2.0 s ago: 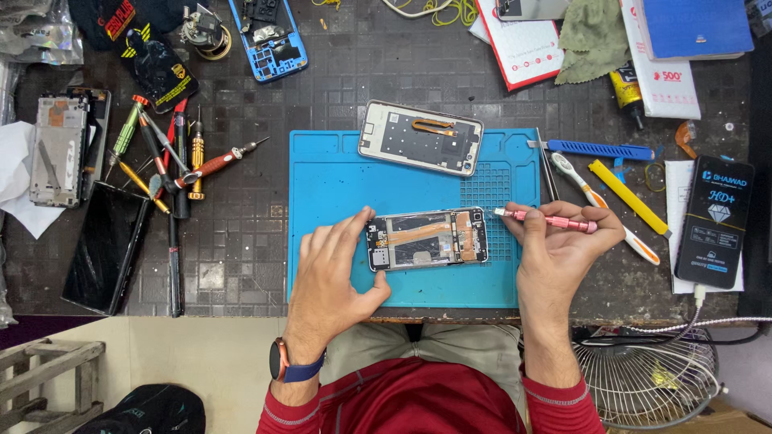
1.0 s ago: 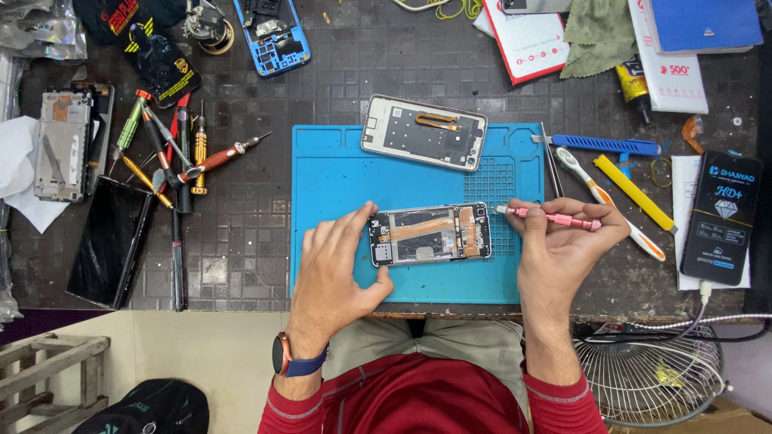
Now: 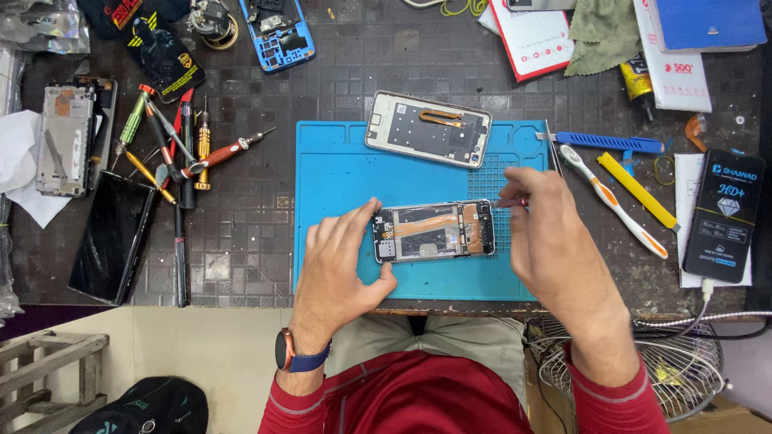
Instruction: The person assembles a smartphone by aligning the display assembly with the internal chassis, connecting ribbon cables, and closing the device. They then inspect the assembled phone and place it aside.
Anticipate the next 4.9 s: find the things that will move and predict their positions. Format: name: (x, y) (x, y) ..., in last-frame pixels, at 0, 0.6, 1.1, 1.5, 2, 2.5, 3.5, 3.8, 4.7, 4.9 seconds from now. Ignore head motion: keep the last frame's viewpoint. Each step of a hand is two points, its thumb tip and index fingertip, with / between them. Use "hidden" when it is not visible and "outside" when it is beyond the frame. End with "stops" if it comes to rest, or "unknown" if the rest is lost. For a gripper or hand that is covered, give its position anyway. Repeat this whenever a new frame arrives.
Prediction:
pink precision screwdriver: (513, 203) (510, 198) (517, 191) (516, 188) (507, 192) (517, 185) (464, 140) (461, 138) (481, 155) (466, 192)
right hand: (517, 213)/(516, 175) (512, 200)/(536, 181) (513, 195)/(553, 176) (506, 190)/(543, 166) (516, 186)/(559, 175) (507, 190)/(548, 174) (477, 139)/(484, 130) (475, 137)/(479, 128) (502, 154)/(507, 147) (487, 178)/(488, 169)

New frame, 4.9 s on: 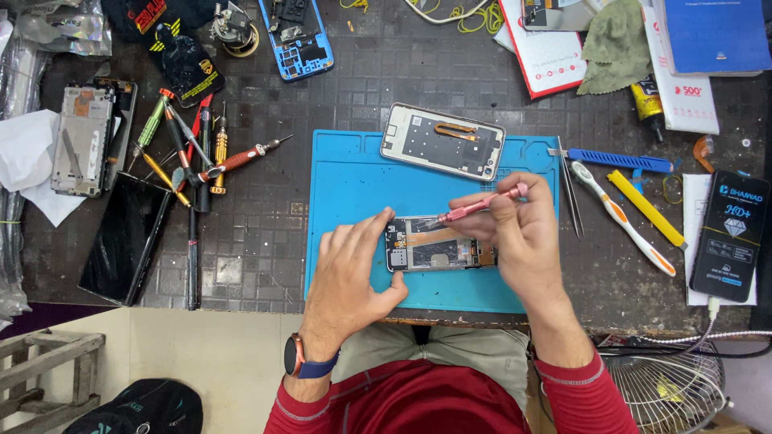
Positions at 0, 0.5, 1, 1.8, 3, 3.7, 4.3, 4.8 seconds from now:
pink precision screwdriver: (476, 207) (450, 223) (444, 225) (444, 230) hidden hidden (432, 236) (595, 153)
right hand: (498, 195)/(499, 185) (437, 231)/(474, 185) (431, 233)/(471, 189) (432, 239)/(470, 199) (393, 254)/(427, 234) (409, 241)/(430, 222) (430, 232)/(456, 211) (585, 145)/(600, 149)

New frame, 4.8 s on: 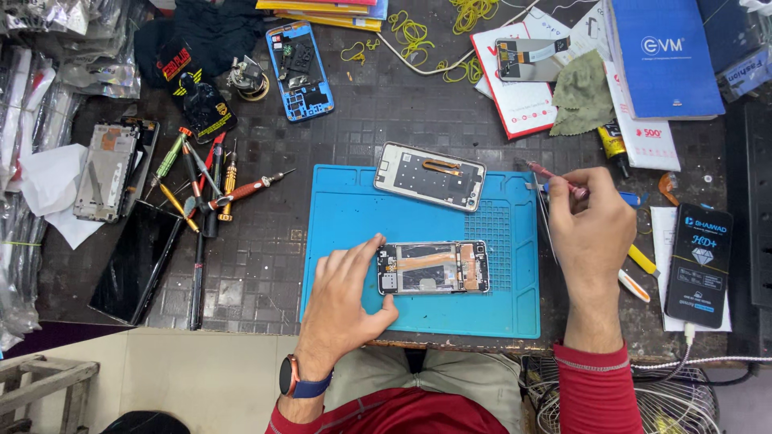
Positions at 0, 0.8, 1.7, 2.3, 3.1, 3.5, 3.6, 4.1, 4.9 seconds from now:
pink precision screwdriver: (555, 181) (513, 173) stops
rose gold phone back cover with ribbon cable: (429, 177) (429, 177) (447, 189) (448, 204) (464, 183) (453, 198) (455, 187) (432, 197) (411, 197)
left hand: (386, 299)/(376, 236) (386, 298)/(376, 234) (391, 297)/(377, 237) (392, 296)/(376, 236) (391, 293)/(375, 231) (398, 236)/(369, 164) (411, 222)/(374, 146) (401, 181)/(391, 148) (363, 194)/(369, 156)
right hand: (555, 177)/(568, 181) (496, 206)/(517, 181) (502, 202)/(511, 200) (512, 200)/(516, 198) (539, 184)/(529, 187) (532, 194)/(522, 196) (531, 198)/(525, 197) (459, 252)/(474, 245) (458, 248)/(456, 242)

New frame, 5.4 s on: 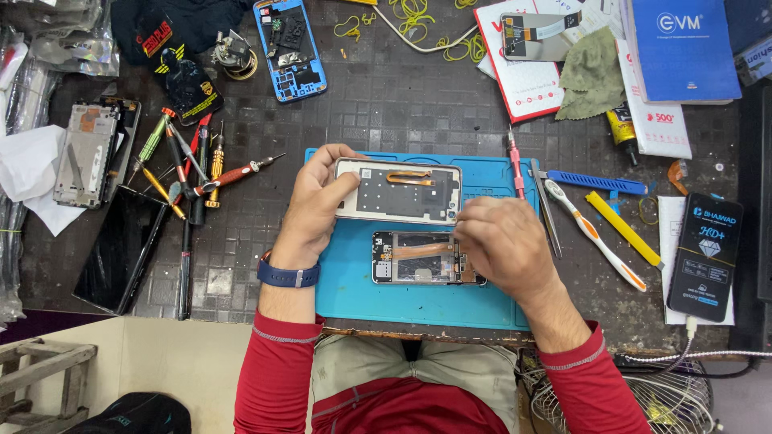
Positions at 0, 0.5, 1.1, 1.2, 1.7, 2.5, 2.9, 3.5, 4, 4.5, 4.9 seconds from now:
rose gold phone back cover with ribbon cable: (397, 192) (389, 170) (418, 180) (419, 180) (425, 189) stops
left hand: (355, 176)/(357, 156) (350, 166)/(345, 145) (376, 172)/(369, 158) (378, 173)/(372, 159) (389, 177)/(383, 163) stops
right hand: (463, 226)/(466, 223) (453, 211)/(458, 203) (525, 178)/(535, 175) (518, 179)/(527, 176) (483, 193)/(481, 184) (452, 215)/(452, 204) (451, 215)/(450, 206) (451, 217)/(448, 210) (451, 218)/(446, 211) (455, 221)/(444, 209) (458, 219)/(450, 208)

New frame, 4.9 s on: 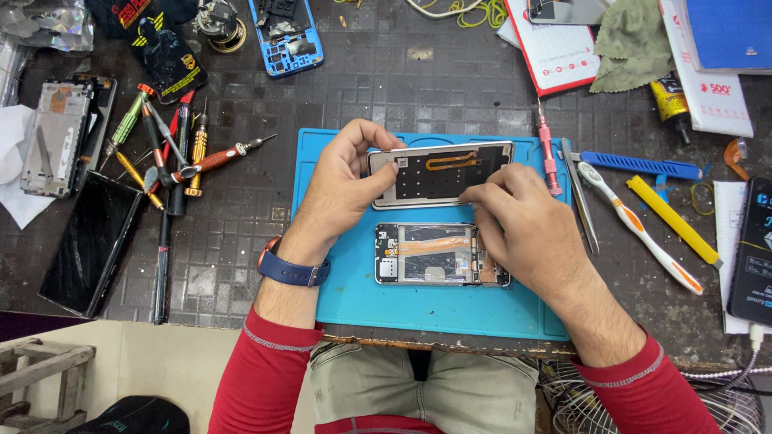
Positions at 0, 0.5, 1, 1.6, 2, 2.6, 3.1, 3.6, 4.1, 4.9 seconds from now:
rose gold phone back cover with ribbon cable: (440, 175) (441, 175) (441, 177) (450, 189) (453, 204) (448, 202) (451, 204) (453, 212) (452, 218) (451, 230)
left hand: (401, 163)/(392, 150) (401, 166)/(392, 150) (400, 166)/(393, 152) (403, 178)/(395, 151) (415, 202)/(406, 168) (414, 207)/(407, 176) (409, 203)/(401, 173) (413, 208)/(404, 179) (408, 218)/(405, 188) (409, 226)/(406, 200)
right hand: (479, 209)/(470, 196) (475, 213)/(469, 202) (485, 203)/(481, 193) (490, 195)/(486, 174) (481, 204)/(476, 188) (484, 210)/(489, 202) (484, 237)/(497, 223) (516, 269)/(512, 252) (493, 282)/(495, 273) (487, 278)/(490, 271)

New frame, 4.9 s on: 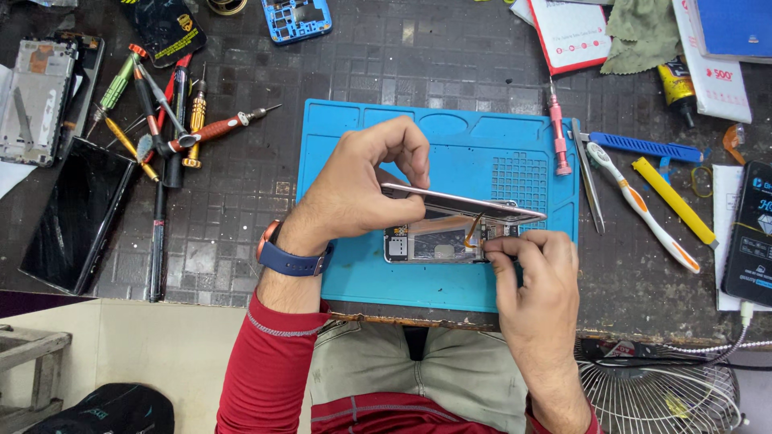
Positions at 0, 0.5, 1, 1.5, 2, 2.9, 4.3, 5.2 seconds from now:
right hand: (493, 254)/(496, 248) (495, 255)/(498, 248) (493, 257)/(500, 251) (497, 264)/(495, 249) (496, 279)/(492, 252) (510, 277)/(496, 250) (500, 294)/(495, 254) (480, 306)/(492, 255)

